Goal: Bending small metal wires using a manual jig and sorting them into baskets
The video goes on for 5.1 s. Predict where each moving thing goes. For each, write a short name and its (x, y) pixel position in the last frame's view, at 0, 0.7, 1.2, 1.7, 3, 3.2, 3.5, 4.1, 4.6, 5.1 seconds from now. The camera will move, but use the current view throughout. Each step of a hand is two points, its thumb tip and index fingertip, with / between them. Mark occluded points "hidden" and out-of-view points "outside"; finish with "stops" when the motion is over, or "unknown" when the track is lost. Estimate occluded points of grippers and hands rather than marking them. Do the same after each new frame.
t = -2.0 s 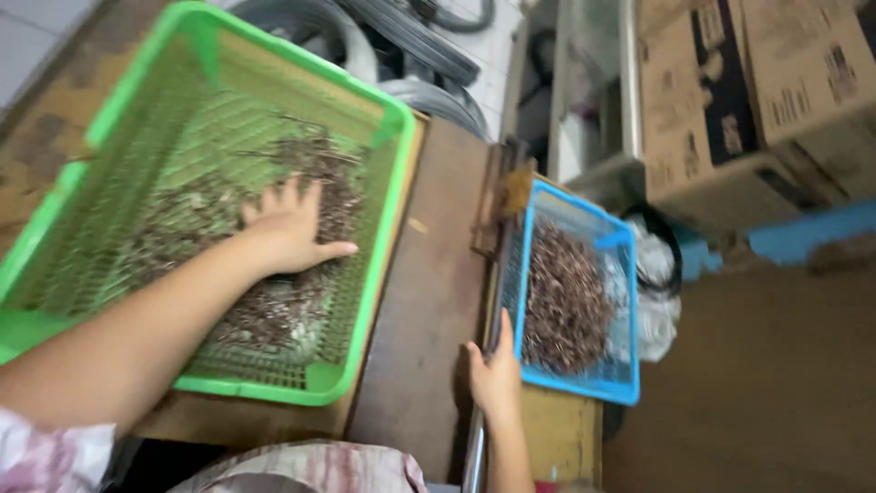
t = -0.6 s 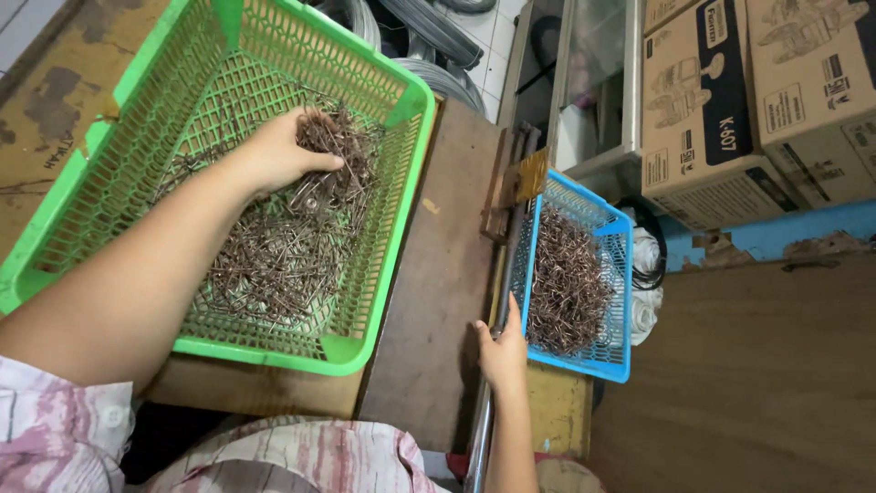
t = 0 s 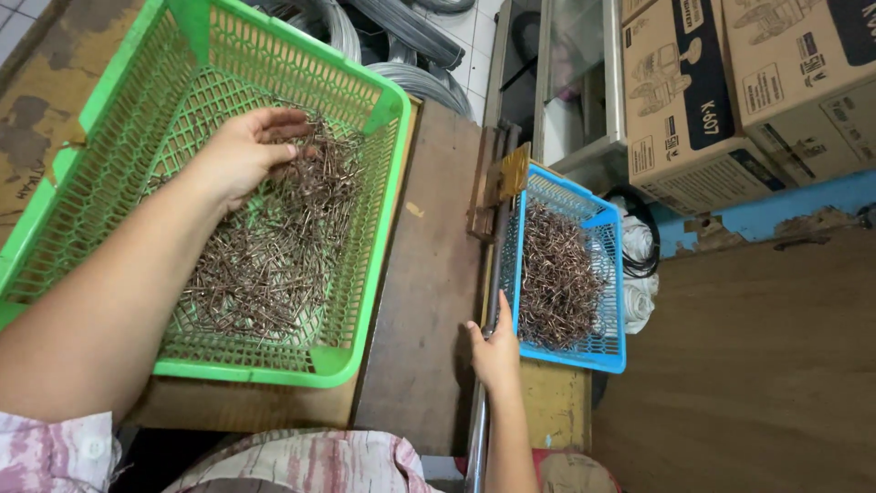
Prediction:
long steel jig lever: (491, 310) (491, 309) (492, 306) (492, 308) (515, 332) (523, 331) (524, 328) (509, 321) (503, 319) (499, 314)
small copper wire piece: hidden hidden (317, 161) hidden (460, 190) (463, 192) (470, 194) (488, 202) stops
left hand: (294, 154)/(298, 116) (312, 159)/(317, 147) (292, 103)/(339, 137) (315, 181)/(273, 131) (438, 200)/(448, 190) (440, 193)/(449, 187) (449, 195)/(458, 188) (471, 202)/(482, 197) (475, 201)/(484, 199) (477, 198)/(490, 187)
right hand: (470, 324)/(500, 289) (468, 328)/(499, 294) (470, 329)/(505, 290) (470, 332)/(502, 291) (495, 337)/(520, 288) (502, 343)/(528, 291) (503, 346)/(528, 295) (488, 346)/(519, 298) stops

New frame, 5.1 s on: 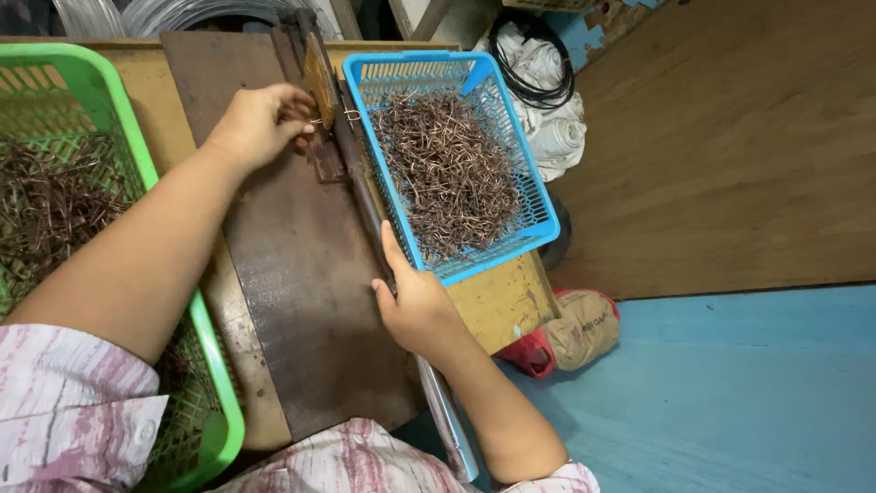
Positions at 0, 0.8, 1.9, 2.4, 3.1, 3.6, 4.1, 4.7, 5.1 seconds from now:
long steel jig lever: (381, 249) (390, 259) (392, 248) (393, 246) (384, 244) (381, 247) (407, 241) (389, 260) (391, 257)
small copper wire piece: (328, 120) (328, 120) (328, 120) (328, 120) (325, 125) (322, 125) (322, 125) (334, 197) (351, 226)
left hand: (302, 127)/(310, 106) (450, 228)/(438, 196) (451, 232)/(449, 196) (450, 232)/(444, 194) (308, 127)/(304, 120) (310, 127)/(310, 122) (310, 122)/(311, 117) (309, 214)/(306, 206) (324, 223)/(320, 223)
right hand: (383, 291)/(390, 224) (371, 285)/(392, 262) (385, 284)/(396, 281) (384, 283)/(397, 275) (376, 291)/(385, 227) (378, 292)/(384, 227) (390, 261)/(396, 182) (380, 308)/(392, 242) (382, 304)/(398, 244)

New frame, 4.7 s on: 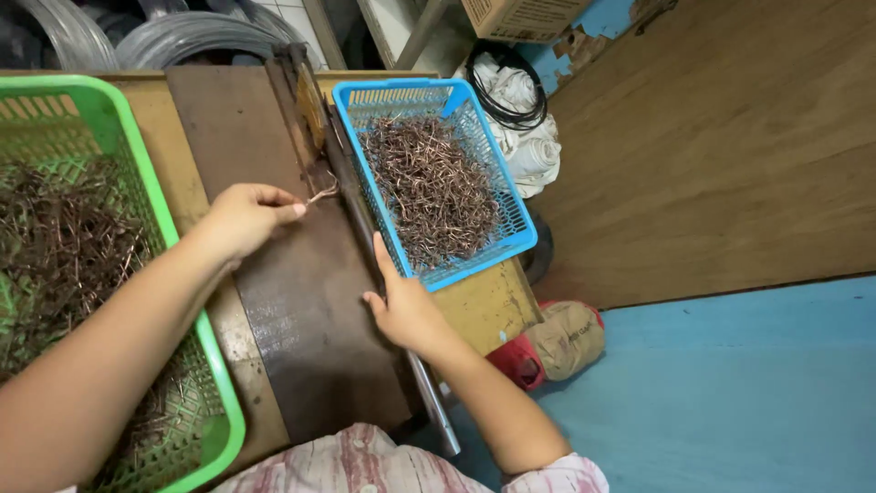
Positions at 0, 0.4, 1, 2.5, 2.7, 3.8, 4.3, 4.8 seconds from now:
small copper wire piece: (322, 196) (340, 220) hidden hidden hidden hidden hidden hidden
left hand: (298, 213)/(295, 206) (313, 217)/(309, 219) (315, 197)/(295, 101) (130, 298)/(121, 242) (108, 270)/(106, 235) (148, 247)/(116, 235) (95, 226)/(80, 213) (87, 229)/(109, 225)
right hand: (369, 299)/(379, 236) (371, 297)/(384, 239) (373, 291)/(385, 235) (375, 273)/(377, 216) (378, 272)/(380, 216) stops

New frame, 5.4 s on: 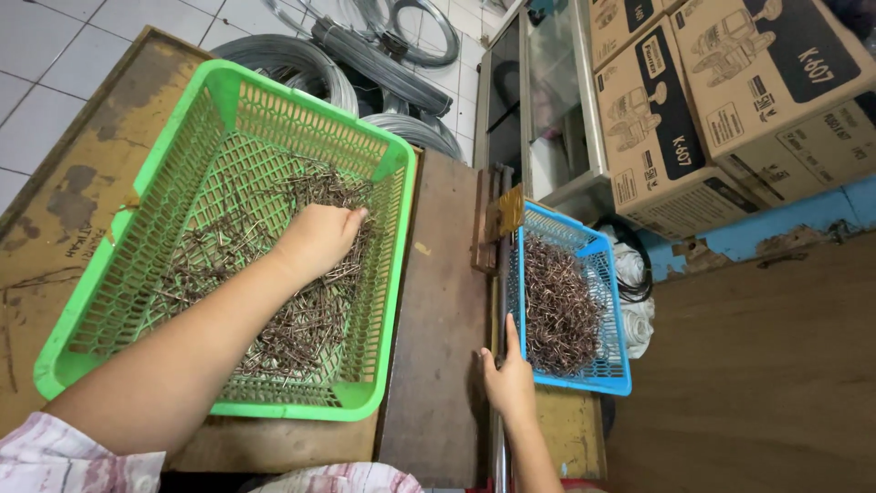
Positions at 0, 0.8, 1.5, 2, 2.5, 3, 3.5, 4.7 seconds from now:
long steel jig lever: (501, 334) (499, 336) (491, 339) (521, 340) (518, 337) (515, 334) (513, 332) (503, 334)
small copper wire piece: hidden hidden (438, 241) (445, 226) (464, 232) (469, 231) (470, 228) hidden
left hand: (359, 212)/(343, 238) (335, 210)/(314, 171) (419, 238)/(423, 231) (432, 227)/(438, 221) (452, 227)/(459, 229) (459, 230)/(467, 227) (459, 229)/(468, 227) (527, 285)/(552, 258)
right hand: (487, 355)/(515, 316) (479, 356)/(504, 316) (476, 368)/(500, 320) (504, 365)/(529, 312) (502, 370)/(525, 318) (497, 367)/(519, 318) stops

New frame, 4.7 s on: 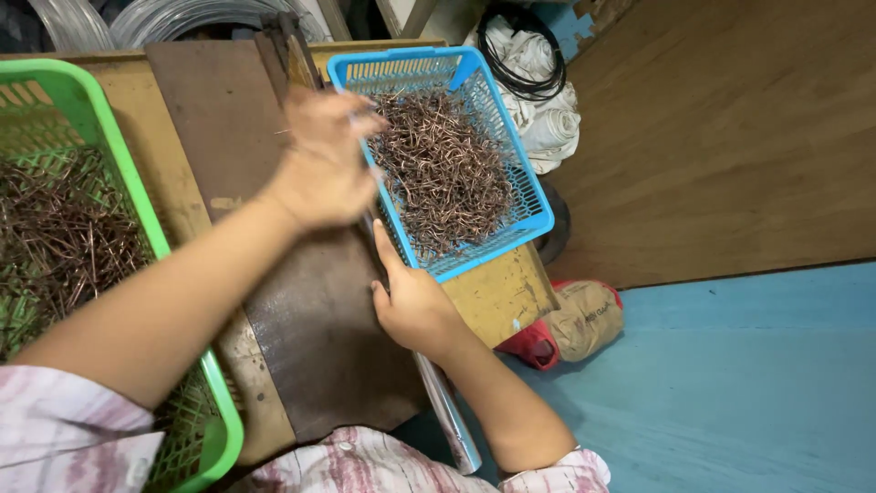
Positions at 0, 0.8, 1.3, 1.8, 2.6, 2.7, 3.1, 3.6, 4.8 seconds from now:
left hand: (375, 175)/(381, 127) (434, 189)/(434, 166) (309, 137)/(276, 98) (300, 140)/(302, 123) (299, 139)/(304, 124) (300, 140)/(304, 124) (290, 136)/(299, 123) (422, 196)/(431, 166) (442, 230)/(447, 193)
right hand: (380, 291)/(383, 224) (377, 288)/(386, 244) (386, 289)/(390, 223) (377, 289)/(382, 226) (375, 287)/(378, 224) (375, 288)/(379, 224) (380, 288)/(383, 224) (375, 283)/(388, 254) (374, 281)/(392, 286)

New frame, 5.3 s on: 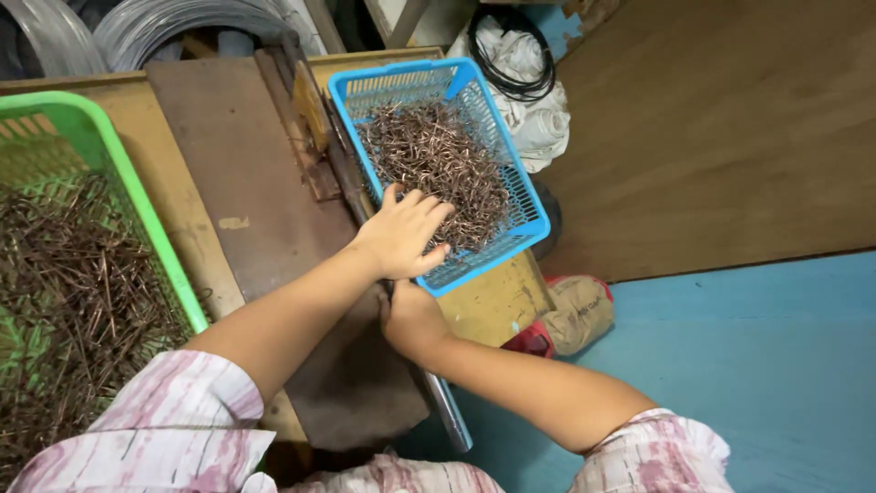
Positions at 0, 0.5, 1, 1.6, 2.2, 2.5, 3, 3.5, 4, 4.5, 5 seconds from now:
long steel jig lever: (379, 249) (372, 257) (373, 263) (371, 254) (372, 257) (399, 253) (396, 246) (373, 252) (376, 250) stops
small copper wire piece: (309, 148) (299, 144) (290, 141) (296, 144) (299, 148) (305, 163) (330, 193) (324, 201) hidden hidden hidden
left hand: (446, 250)/(447, 208) (301, 137)/(282, 107) (284, 150)/(279, 134) (281, 142)/(281, 134) (284, 150)/(283, 143) (288, 169)/(290, 159) (313, 220)/(311, 202) (311, 225)/(298, 208) (335, 206)/(277, 100) (243, 336)/(157, 249) (170, 314)/(51, 268)
right hand: (373, 293)/(389, 296) (374, 304)/(378, 243) (373, 307)/(371, 245) (384, 306)/(382, 245) (376, 314)/(375, 248) (385, 295)/(381, 216) (397, 299)/(395, 231) (381, 305)/(377, 245) (389, 301)/(387, 242) (385, 301)/(387, 240) (390, 287)/(384, 228)

